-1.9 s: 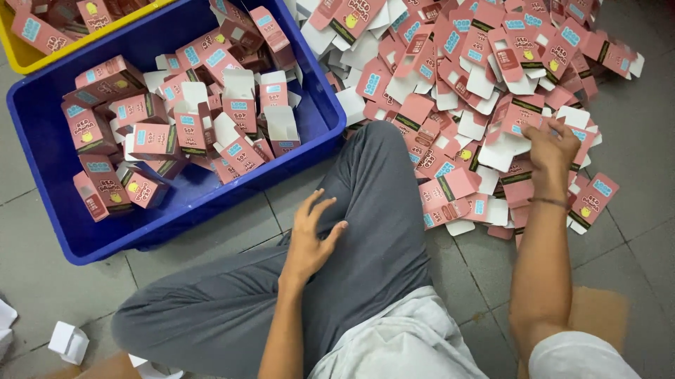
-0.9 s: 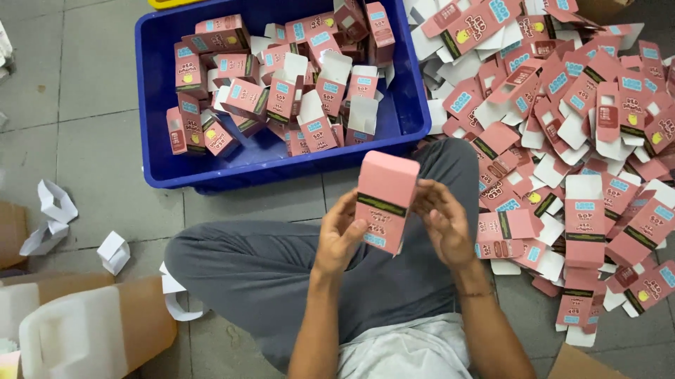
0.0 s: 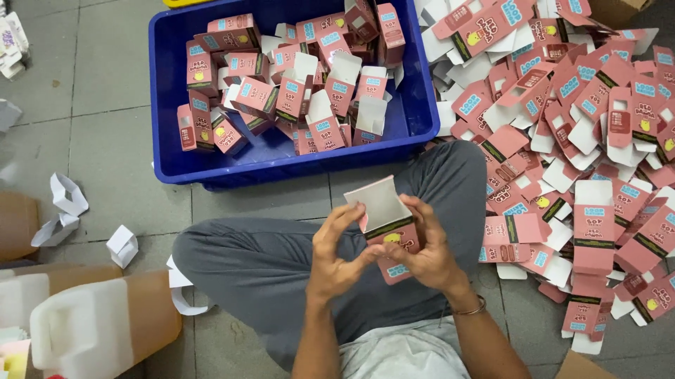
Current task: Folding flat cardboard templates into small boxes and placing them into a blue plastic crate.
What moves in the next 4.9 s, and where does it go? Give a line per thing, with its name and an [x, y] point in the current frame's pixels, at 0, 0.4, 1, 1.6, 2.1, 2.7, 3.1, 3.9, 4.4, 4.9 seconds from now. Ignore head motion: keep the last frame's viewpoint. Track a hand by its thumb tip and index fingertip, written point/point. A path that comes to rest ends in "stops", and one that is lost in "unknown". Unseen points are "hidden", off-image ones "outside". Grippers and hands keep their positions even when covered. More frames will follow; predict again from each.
pink cardboard box: [388, 232] [388, 246] [389, 261] [391, 266] [384, 266] [382, 263] [383, 267] stops
left hand: [388, 249]/[365, 207] [382, 256]/[375, 224] [368, 253]/[376, 233] [372, 251]/[372, 237] [381, 243]/[372, 231] [379, 236]/[378, 230] [376, 238]/[379, 234] [377, 240]/[372, 224] [382, 243]/[377, 231] [381, 239]/[375, 231]
right hand: [385, 249]/[403, 197] [386, 266]/[403, 223] [394, 267]/[402, 238] [391, 264]/[415, 229] [386, 266]/[406, 226] [380, 267]/[391, 225] [379, 262]/[390, 229] [384, 258]/[396, 231] [388, 253]/[401, 230] [386, 245]/[398, 232]

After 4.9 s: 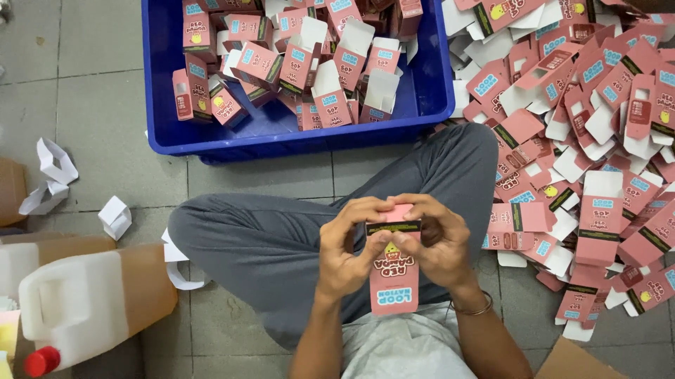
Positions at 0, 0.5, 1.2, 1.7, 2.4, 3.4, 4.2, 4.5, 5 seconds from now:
pink cardboard box: [393, 260] [417, 256] [445, 213] [443, 210] [434, 208] [451, 191] [431, 207] [419, 209] [413, 213]
white cardboard insert: [461, 97] [461, 97] [454, 93] [454, 88] [505, 127] [442, 237] [401, 193] [397, 182] [418, 207]
left hand: [394, 231]/[386, 221] [395, 269]/[397, 228] [424, 236]/[422, 204] [426, 230]/[421, 204] [422, 231]/[415, 205] [408, 254]/[440, 198] [394, 212]/[393, 168] [394, 190]/[390, 152] [423, 236]/[411, 186]
right hand: [395, 235]/[408, 222] [406, 219]/[395, 193] [448, 110]/[445, 68] [449, 109]/[449, 68] [523, 154]/[522, 84] [449, 249]/[407, 155] [439, 212]/[466, 194] [409, 234]/[442, 194] [394, 242]/[413, 209]

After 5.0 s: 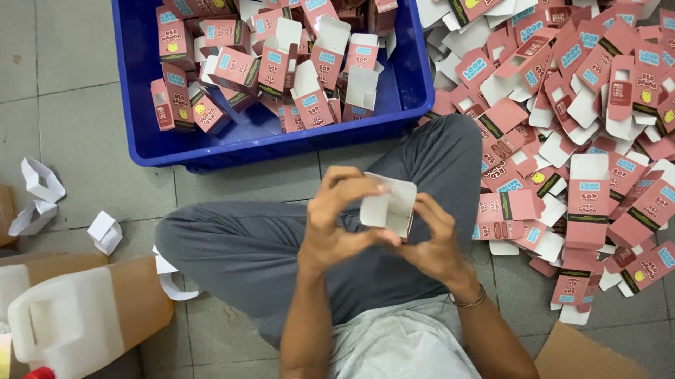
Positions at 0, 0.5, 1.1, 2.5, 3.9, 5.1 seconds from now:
pink cardboard box: [390, 214] [389, 226] [391, 228] [202, 93] [195, 68] [195, 68]
white cardboard insert: [380, 212] [389, 232] [397, 236] hidden hidden hidden
pink cardboard box: [506, 205] [506, 205] [506, 205] [506, 205] [555, 204] [371, 213]
left hand: [399, 236]/[385, 187] [420, 270]/[409, 218] [414, 263]/[405, 223] [222, 104]/[182, 89] [429, 201]/[431, 188] [344, 242]/[378, 157]
right hand: [378, 241]/[395, 208] [376, 258]/[389, 214] [378, 255]/[390, 212] [397, 225]/[434, 165] [528, 208]/[584, 188] [373, 247]/[400, 164]

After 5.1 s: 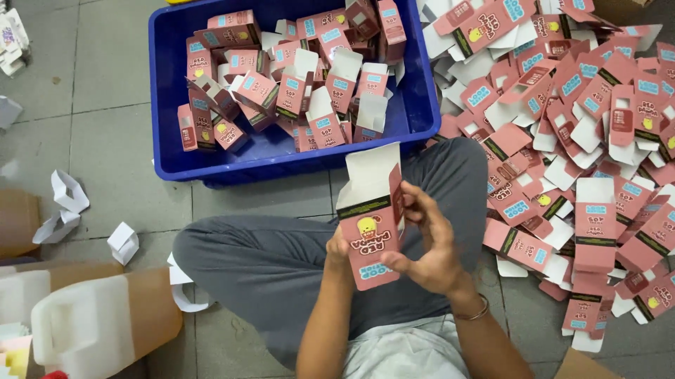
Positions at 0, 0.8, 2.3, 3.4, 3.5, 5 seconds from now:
pink cardboard box: [371, 226] [385, 222] [384, 271] [376, 268] [379, 271] [410, 269]
left hand: [348, 257]/[382, 177] [368, 241]/[348, 177] [370, 250]/[367, 230] [369, 240]/[378, 234] [369, 242]/[379, 235] [375, 281]/[379, 236]
right hand: [376, 263]/[403, 184] [383, 250]/[412, 184] [400, 247]/[403, 231] [390, 249]/[393, 234] [391, 250]/[393, 236] [401, 216]/[397, 215]

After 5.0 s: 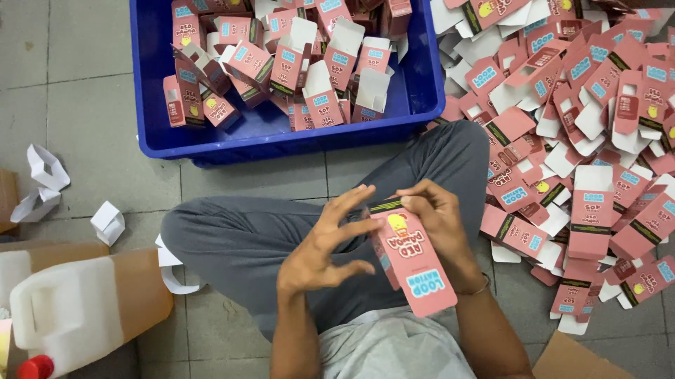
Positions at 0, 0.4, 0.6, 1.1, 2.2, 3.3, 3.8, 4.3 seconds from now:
pink cardboard box: [411, 256] [407, 207] [433, 204] [448, 201] [449, 194] [449, 194] [441, 202] [433, 197]
white cardboard insert: hidden hidden hidden hidden [563, 13] [390, 174] [368, 185] [366, 186]
flat pink box template: [495, 9] [495, 9] [495, 9] [495, 9] [483, 24] [474, 48] stops
left hand: [378, 269]/[384, 223] [399, 233]/[385, 191] [418, 220]/[408, 197] [428, 183]/[419, 170] [415, 179]/[411, 161] [410, 201]/[402, 165] [375, 212]/[373, 166] [372, 209]/[355, 149]
right hand: [404, 201]/[399, 200] [446, 180]/[437, 189] [484, 154]/[483, 161] [498, 60]/[505, 56] [589, 33]/[612, 3] [411, 195]/[425, 161] [464, 201]/[485, 187] [408, 219]/[464, 193]

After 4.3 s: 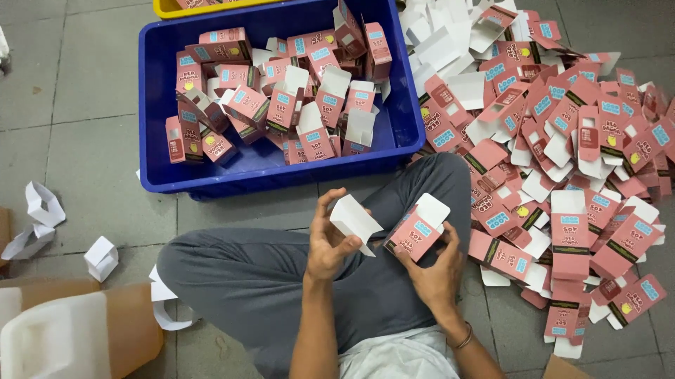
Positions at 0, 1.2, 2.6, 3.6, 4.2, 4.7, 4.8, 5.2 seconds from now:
pink cardboard box: [418, 231] [367, 235] stops
white cardboard insert: [354, 221] [363, 224] [368, 241] [373, 240] stops
left hand: [360, 242]/[343, 189] [379, 246]/[361, 204] [389, 264]/[380, 223] [380, 257]/[383, 223] [384, 255]/[382, 228] [387, 261]/[377, 247] [394, 263]/[380, 252] [376, 265]/[343, 209]
right hand: [396, 252]/[446, 225] [365, 270]/[390, 246] [367, 269]/[393, 254] [370, 264]/[395, 249] [370, 265]/[396, 245] [370, 265]/[395, 244] [368, 275]/[385, 241] [368, 270]/[408, 214]

